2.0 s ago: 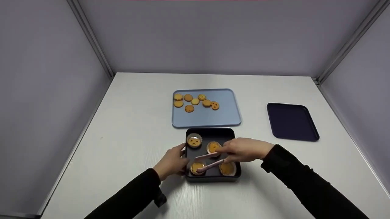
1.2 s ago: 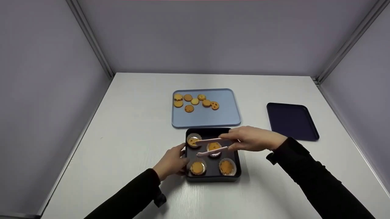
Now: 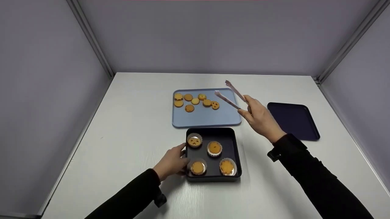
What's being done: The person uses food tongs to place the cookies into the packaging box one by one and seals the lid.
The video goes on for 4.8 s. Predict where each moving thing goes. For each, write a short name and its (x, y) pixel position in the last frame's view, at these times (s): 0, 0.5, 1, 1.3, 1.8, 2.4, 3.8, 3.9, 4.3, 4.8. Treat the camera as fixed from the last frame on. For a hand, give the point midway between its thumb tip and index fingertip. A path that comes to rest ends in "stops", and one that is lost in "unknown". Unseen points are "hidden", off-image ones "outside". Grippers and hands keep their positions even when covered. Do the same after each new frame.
pink food tongs: (236, 102) (256, 109) (259, 119) (260, 122) (258, 125) stops
right hand: (240, 104) (257, 111) (260, 121) (262, 123) (259, 126) (255, 128) (277, 130) (278, 131) (282, 138) (279, 139)

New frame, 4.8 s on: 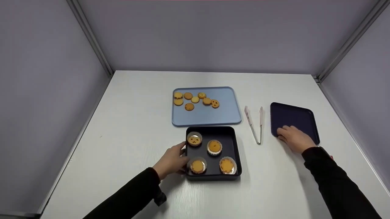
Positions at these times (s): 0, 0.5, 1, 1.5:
dark navy box lid: (294, 123) (294, 118) (284, 109) (271, 102)
left hand: (187, 150) (187, 150) (180, 138) (197, 117)
right hand: (279, 138) (278, 122) (284, 106) (274, 90)

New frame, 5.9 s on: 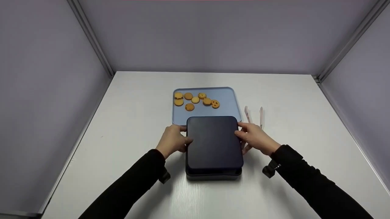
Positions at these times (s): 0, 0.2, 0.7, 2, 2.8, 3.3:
dark navy box lid: (214, 142) (214, 143) (213, 146) (213, 150) (214, 147) (213, 147)
left hand: (191, 135) (190, 137) (189, 145) (191, 145) (192, 139) (205, 158)

